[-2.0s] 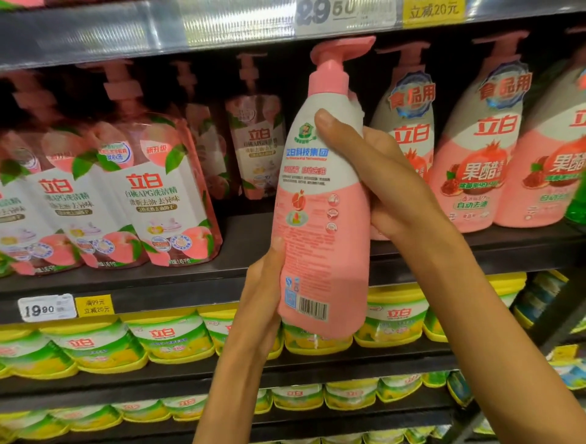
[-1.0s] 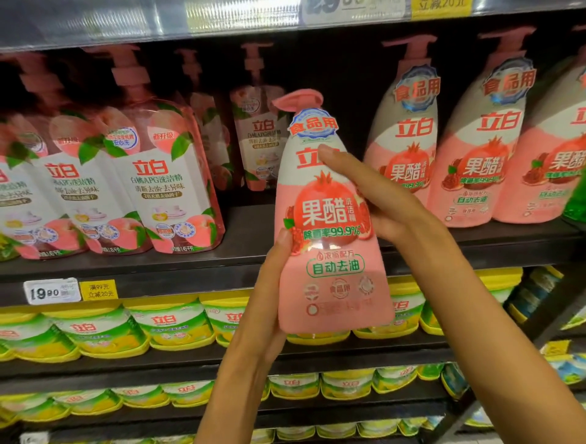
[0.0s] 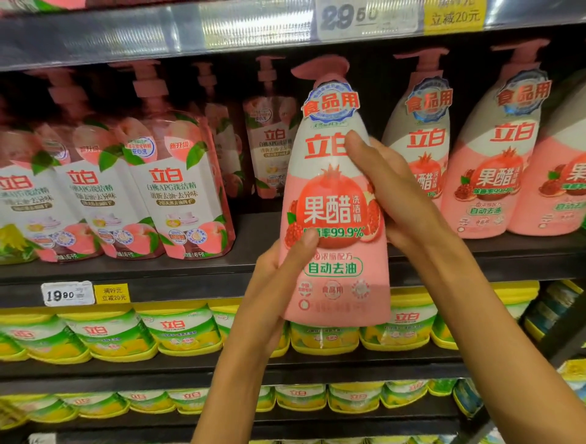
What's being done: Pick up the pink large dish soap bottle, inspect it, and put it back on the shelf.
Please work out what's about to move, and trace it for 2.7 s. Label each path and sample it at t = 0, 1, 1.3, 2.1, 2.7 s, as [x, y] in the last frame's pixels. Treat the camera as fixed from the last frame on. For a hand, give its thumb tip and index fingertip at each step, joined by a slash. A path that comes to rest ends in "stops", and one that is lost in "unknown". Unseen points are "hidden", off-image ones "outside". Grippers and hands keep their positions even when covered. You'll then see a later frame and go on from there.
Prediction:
pink pump dish soap bottle: [335, 206] [332, 184] [327, 177] [325, 170] [335, 170]
left hand: [319, 235]/[333, 228] [327, 235]/[312, 195] [319, 226]/[308, 193] [321, 211]/[309, 180] [311, 201]/[306, 169]
right hand: [342, 142]/[325, 139] [322, 178]/[338, 122] [324, 160]/[336, 128] [327, 156]/[337, 138] [385, 159]/[372, 140]

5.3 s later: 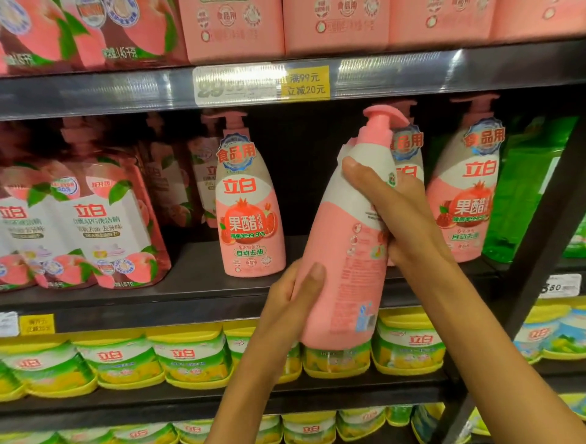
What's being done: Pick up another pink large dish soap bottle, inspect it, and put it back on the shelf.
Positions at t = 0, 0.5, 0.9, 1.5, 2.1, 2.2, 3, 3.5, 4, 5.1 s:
pink pump dish soap bottle: [353, 243] [337, 247] [338, 242] [333, 267] [332, 260] [335, 259] [335, 258] [337, 262] [337, 252] [347, 247]
left hand: [327, 257]/[335, 253] [292, 244]/[324, 239] [293, 247]/[321, 242] [325, 277]/[332, 265] [309, 259]/[324, 258] [316, 261]/[331, 251] [333, 293]/[333, 265] [349, 335]/[325, 269] [346, 324]/[325, 253] [347, 275]/[337, 257]
right hand: [341, 166]/[343, 163] [335, 177]/[321, 191] [360, 166]/[332, 171] [316, 193]/[314, 195] [325, 185]/[318, 200] [327, 188]/[320, 204] [323, 205]/[311, 201] [321, 286]/[330, 217] [324, 274]/[333, 188] [338, 202]/[342, 180]

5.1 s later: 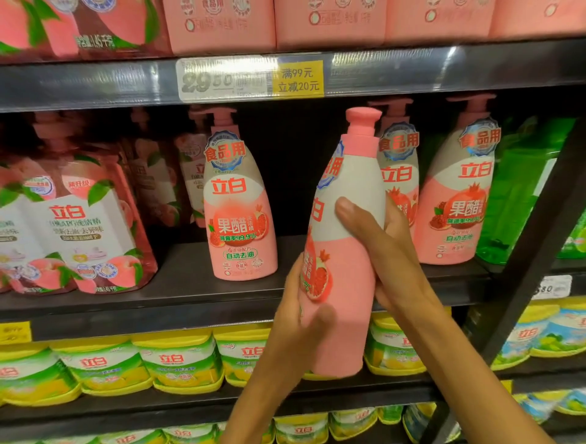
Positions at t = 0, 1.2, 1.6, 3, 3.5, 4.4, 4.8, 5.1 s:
pink pump dish soap bottle: [342, 252] [349, 271] [339, 272] [351, 259] [350, 258] [340, 246] [346, 261] [352, 258]
left hand: [341, 283]/[331, 262] [331, 309]/[342, 290] [286, 258]/[309, 269] [322, 299]/[336, 275] [307, 272]/[343, 264] [337, 302]/[330, 276] [341, 323]/[321, 276] [339, 320]/[319, 259]
right hand: [332, 205]/[336, 181] [348, 161]/[327, 172] [315, 161]/[317, 177] [360, 144]/[352, 165] [334, 168]/[336, 190] [336, 149]/[327, 160] [335, 237]/[344, 201] [340, 255]/[341, 180]

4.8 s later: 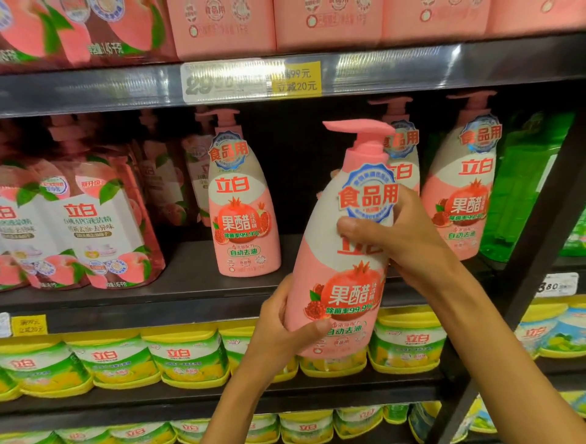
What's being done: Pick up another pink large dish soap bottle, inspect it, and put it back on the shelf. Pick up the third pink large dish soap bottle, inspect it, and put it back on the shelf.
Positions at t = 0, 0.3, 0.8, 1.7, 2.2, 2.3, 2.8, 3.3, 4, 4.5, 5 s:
pink pump dish soap bottle: [344, 256] [349, 253] [330, 238] [315, 198] stops
pink pump dish soap bottle: [400, 169] [400, 169] [400, 169] [400, 169] [400, 169] [400, 169] [385, 189] [393, 216] [362, 272] [381, 268] [476, 249]
left hand: [339, 316]/[321, 272] [338, 313]/[319, 255] [322, 282]/[313, 262] [316, 244]/[283, 224] [305, 251]/[280, 227] [306, 252]/[282, 227] [355, 267]/[342, 233] [406, 296]/[354, 237] [344, 310]/[352, 288] [334, 291]/[360, 281] [430, 313]/[408, 284]
right hand: [332, 232]/[341, 197] [335, 248]/[337, 176] [328, 195]/[326, 175] [314, 189]/[333, 156] [306, 190]/[327, 167] [305, 190]/[327, 165] [362, 161]/[396, 149] [370, 174]/[397, 162] [370, 203]/[353, 197] [390, 201]/[371, 198] [439, 195]/[422, 190]

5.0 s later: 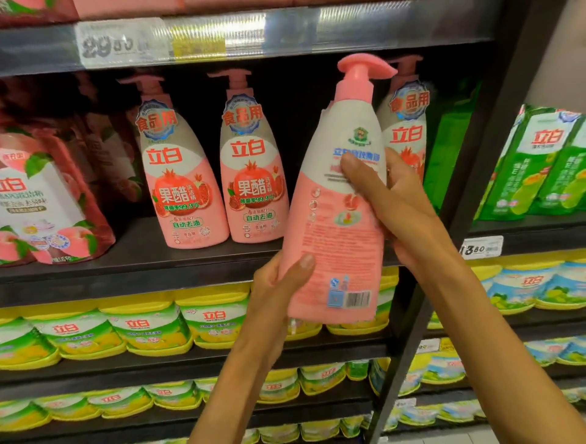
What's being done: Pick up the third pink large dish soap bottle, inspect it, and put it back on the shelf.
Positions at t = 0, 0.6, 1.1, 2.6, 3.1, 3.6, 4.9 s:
pink pump dish soap bottle: [338, 201] [371, 213] [361, 220] [341, 226] [342, 215] [343, 205] [355, 212]
left hand: [327, 268]/[328, 246] [319, 239]/[356, 234] [333, 242]/[347, 242] [300, 225]/[331, 223] unknown
right hand: [338, 156]/[340, 154] [386, 173]/[372, 156] [355, 194]/[366, 166] [342, 164]/[329, 176] unknown

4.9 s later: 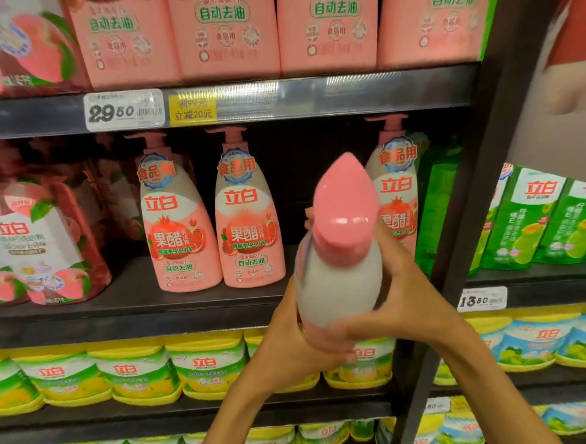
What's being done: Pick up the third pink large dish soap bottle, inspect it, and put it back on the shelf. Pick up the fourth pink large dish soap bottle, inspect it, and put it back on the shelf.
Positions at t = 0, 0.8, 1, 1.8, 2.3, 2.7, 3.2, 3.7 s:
pink pump dish soap bottle: [339, 265] [328, 270] [325, 247] [323, 234] [317, 219] [315, 214] stops
pink pump dish soap bottle: [394, 194] [394, 194] [394, 194] [394, 194] [394, 194] [394, 194] [394, 194] [387, 204]
left hand: [352, 359]/[335, 290] [305, 307]/[325, 285] [320, 303]/[307, 267] [328, 272]/[308, 248] [323, 254]/[293, 226] [322, 268]/[278, 233] [318, 267]/[286, 234] [376, 286]/[358, 243]
right hand: [329, 322]/[325, 202] [340, 209]/[327, 188] [317, 227]/[322, 194] [324, 199]/[328, 176] [324, 190]/[324, 173] [319, 193]/[326, 174] [329, 199]/[346, 171] [358, 193]/[406, 179]

